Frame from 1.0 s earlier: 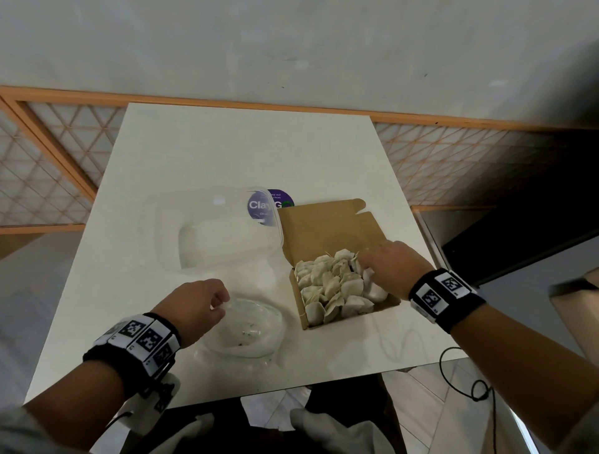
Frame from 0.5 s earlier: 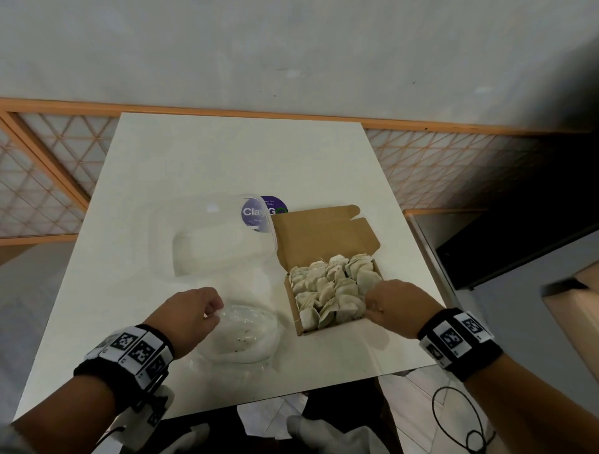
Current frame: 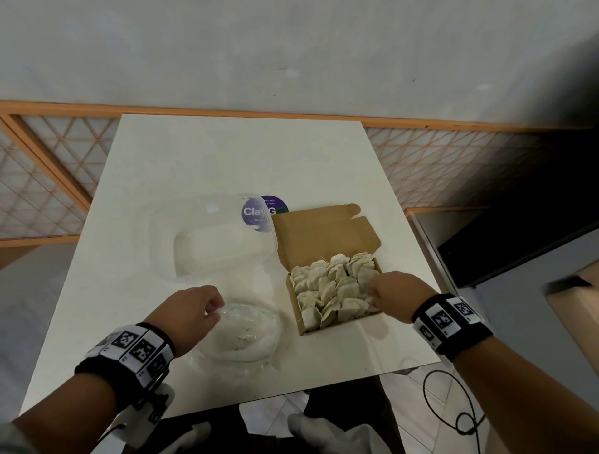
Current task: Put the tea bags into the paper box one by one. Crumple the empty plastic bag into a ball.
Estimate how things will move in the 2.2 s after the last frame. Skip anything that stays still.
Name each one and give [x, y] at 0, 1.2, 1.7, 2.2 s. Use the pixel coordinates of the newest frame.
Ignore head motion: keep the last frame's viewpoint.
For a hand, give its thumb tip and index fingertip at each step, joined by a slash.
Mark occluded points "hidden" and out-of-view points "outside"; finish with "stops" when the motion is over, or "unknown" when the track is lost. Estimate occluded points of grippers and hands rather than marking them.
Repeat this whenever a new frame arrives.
clear plastic bag: [240, 337] [236, 313] [226, 271] [181, 254]
left hand: [217, 310]/[221, 306] [203, 283]/[208, 278] [226, 325]/[227, 272] [180, 214]/[177, 194]
right hand: [375, 294]/[376, 295] [245, 304]/[255, 273] [257, 244]/[232, 235] [180, 211]/[186, 174]

